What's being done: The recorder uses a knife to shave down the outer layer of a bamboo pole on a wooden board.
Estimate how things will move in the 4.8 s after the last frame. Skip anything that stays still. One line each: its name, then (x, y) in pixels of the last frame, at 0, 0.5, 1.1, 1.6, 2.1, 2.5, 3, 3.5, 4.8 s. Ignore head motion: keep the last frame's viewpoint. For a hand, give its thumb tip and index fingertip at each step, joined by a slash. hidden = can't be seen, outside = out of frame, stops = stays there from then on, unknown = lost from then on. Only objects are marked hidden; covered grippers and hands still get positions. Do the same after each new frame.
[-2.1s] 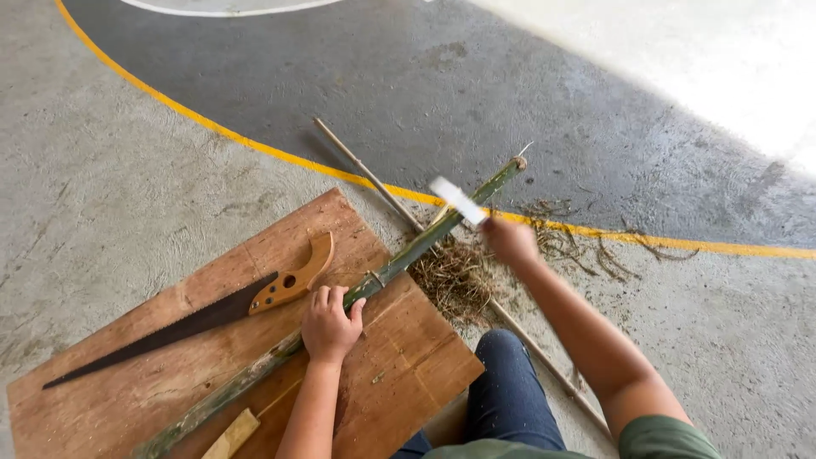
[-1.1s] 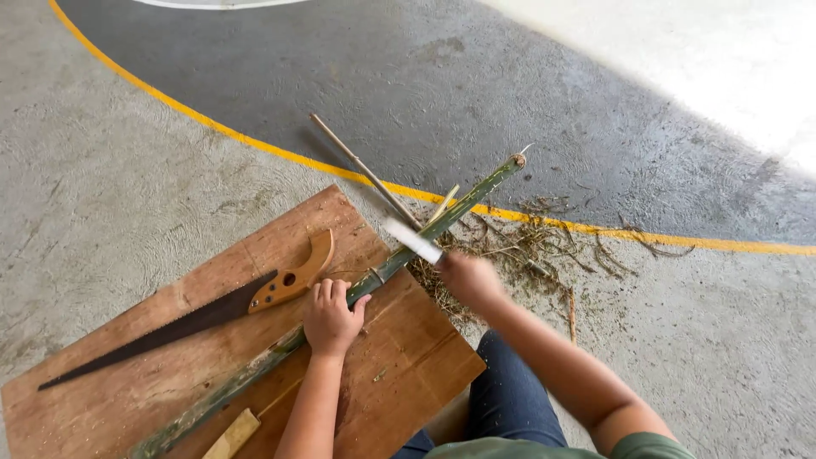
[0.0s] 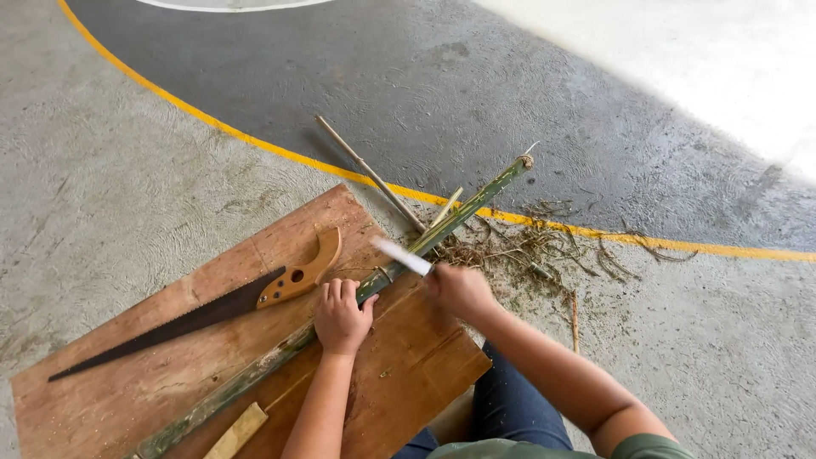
knife with black handle: (409, 260) (445, 243) (447, 236) (436, 255) (507, 187) (493, 194) (464, 216) (517, 175) (520, 183)
right hand: (439, 270)/(449, 275) (459, 260)/(470, 267) (465, 253)/(472, 265) (472, 255)/(479, 263) (508, 218)/(512, 226) (511, 212)/(520, 222) (493, 223)/(498, 229) (517, 199)/(526, 212) (519, 209)/(527, 218)

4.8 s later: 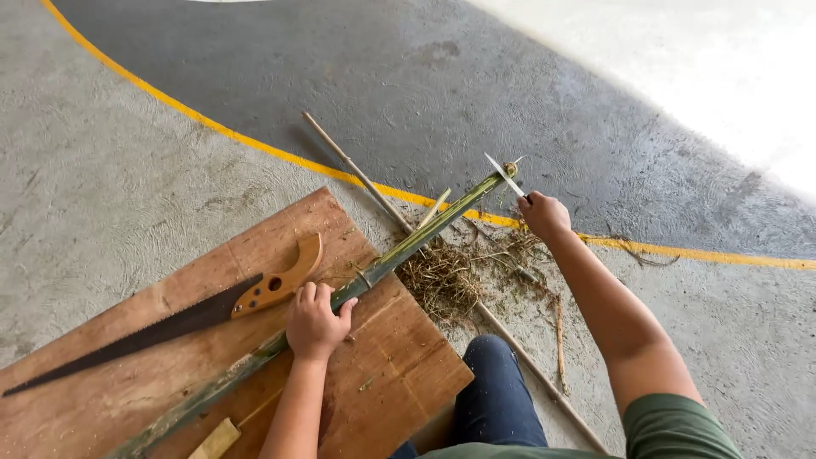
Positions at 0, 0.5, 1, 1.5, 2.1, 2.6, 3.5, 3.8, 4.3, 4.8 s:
knife with black handle: (509, 181) (468, 210) (505, 178) (457, 218) (488, 178) (474, 194) (439, 234) (457, 221) (406, 280) (488, 195)
left hand: (355, 301)/(332, 298) (358, 299)/(333, 296) (356, 308)/(332, 304) (355, 308)/(331, 303) (354, 306)/(330, 300) (364, 291)/(345, 289) (369, 303)/(347, 300) (369, 302)/(348, 301) (371, 293)/(350, 293) (374, 302)/(352, 295)
right hand: (508, 207)/(516, 216) (498, 209)/(507, 213) (505, 204)/(513, 215) (484, 225)/(492, 233) (492, 196)/(503, 207) (482, 218)/(492, 230) (461, 255)/(468, 264) (462, 258)/(469, 267) (443, 280)/(451, 284) (498, 223)/(506, 230)

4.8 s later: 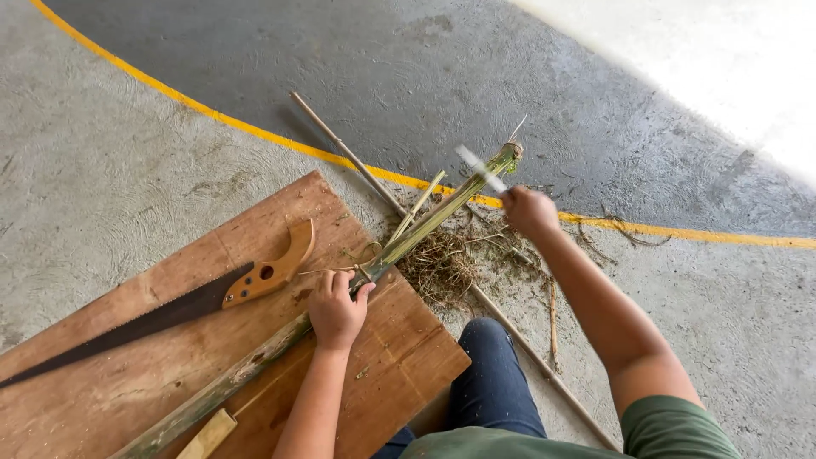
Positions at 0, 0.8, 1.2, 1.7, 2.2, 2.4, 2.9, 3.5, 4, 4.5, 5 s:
knife with black handle: (487, 176) (491, 167) (451, 211) (541, 151) (511, 163) (450, 215) (482, 170) (544, 150) (453, 211) (396, 266) (396, 276)
right hand: (497, 204)/(505, 211) (507, 199)/(517, 194) (486, 211)/(497, 217) (542, 181)/(552, 184) (502, 205)/(510, 212) (491, 215)/(498, 215) (498, 195)/(505, 205) (537, 176)/(544, 191) (482, 214)/(491, 220) (422, 281)/(436, 289) (431, 287)/(446, 291)

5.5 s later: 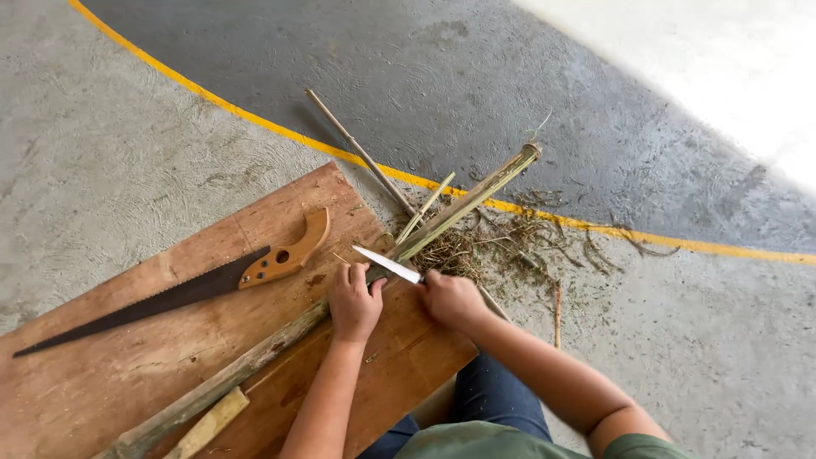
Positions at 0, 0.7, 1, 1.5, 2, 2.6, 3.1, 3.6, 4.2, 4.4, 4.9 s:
knife with black handle: (395, 268) (419, 245) (487, 190) (435, 238) (521, 174) (387, 262) (407, 249) (412, 245) (457, 210) (423, 233) (508, 178)
green bamboo pole: (365, 279) (369, 279) (372, 276) (370, 276) (365, 285) (359, 267) (383, 253) (385, 255) (387, 253) (387, 257) (391, 251)
left hand: (384, 278)/(366, 268) (385, 278)/(369, 267) (386, 278)/(370, 267) (384, 279)/(367, 268) (370, 287)/(355, 265) (367, 275)/(349, 262) (399, 255)/(379, 253) stops
right hand: (422, 285)/(437, 286) (452, 252)/(465, 262) (497, 213)/(509, 229) (476, 241)/(489, 240) (526, 194)/(539, 207) (417, 279)/(428, 279) (431, 270)/(447, 273) (440, 261)/(454, 269) (481, 232)/(487, 245) (448, 255)/(462, 262) (508, 216)/(516, 222)

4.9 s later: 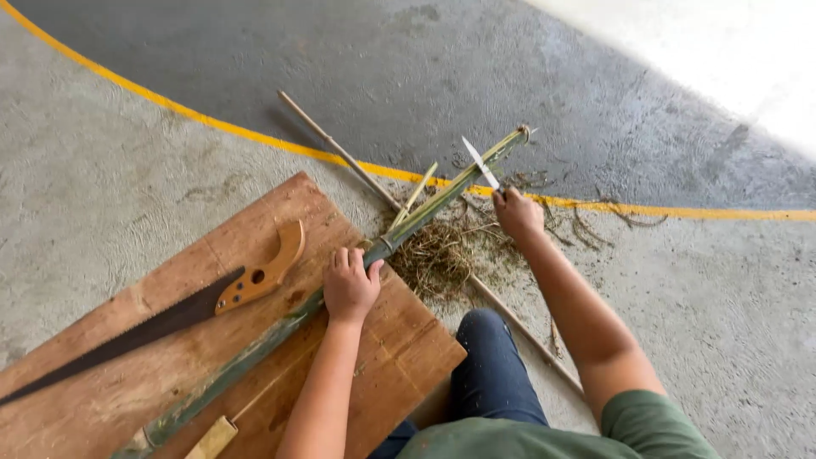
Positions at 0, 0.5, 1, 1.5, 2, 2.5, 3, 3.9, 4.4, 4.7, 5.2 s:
knife with black handle: (485, 170) (485, 161) (432, 210) (421, 218) (500, 155) (454, 190) (516, 136) (503, 146) (468, 176) (498, 157) (441, 201)
right hand: (487, 208)/(496, 214) (491, 187)/(502, 199) (461, 226)/(471, 233) (451, 232)/(464, 240) (505, 184)/(511, 193) (489, 196)/(494, 200) (505, 174)/(518, 184) (507, 174)/(520, 183) (499, 187)/(509, 201) (510, 181)/(520, 192) (489, 209)/(493, 204)

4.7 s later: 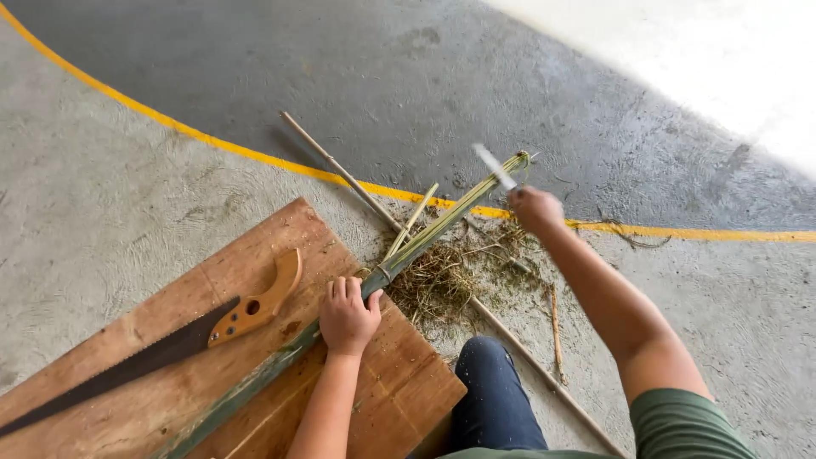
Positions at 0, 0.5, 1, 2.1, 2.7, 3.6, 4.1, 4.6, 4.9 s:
knife with black handle: (500, 173) (443, 217) (466, 190) (450, 215) (419, 232) (510, 175) (459, 201) (520, 165) (482, 190)
right hand: (512, 198)/(522, 209) (491, 226)/(495, 220) (488, 214)/(498, 219) (453, 254)/(463, 267) (455, 253)/(461, 258) (505, 201)/(513, 219) (497, 216)/(504, 213) (518, 197)/(527, 210) (493, 216)/(509, 223)

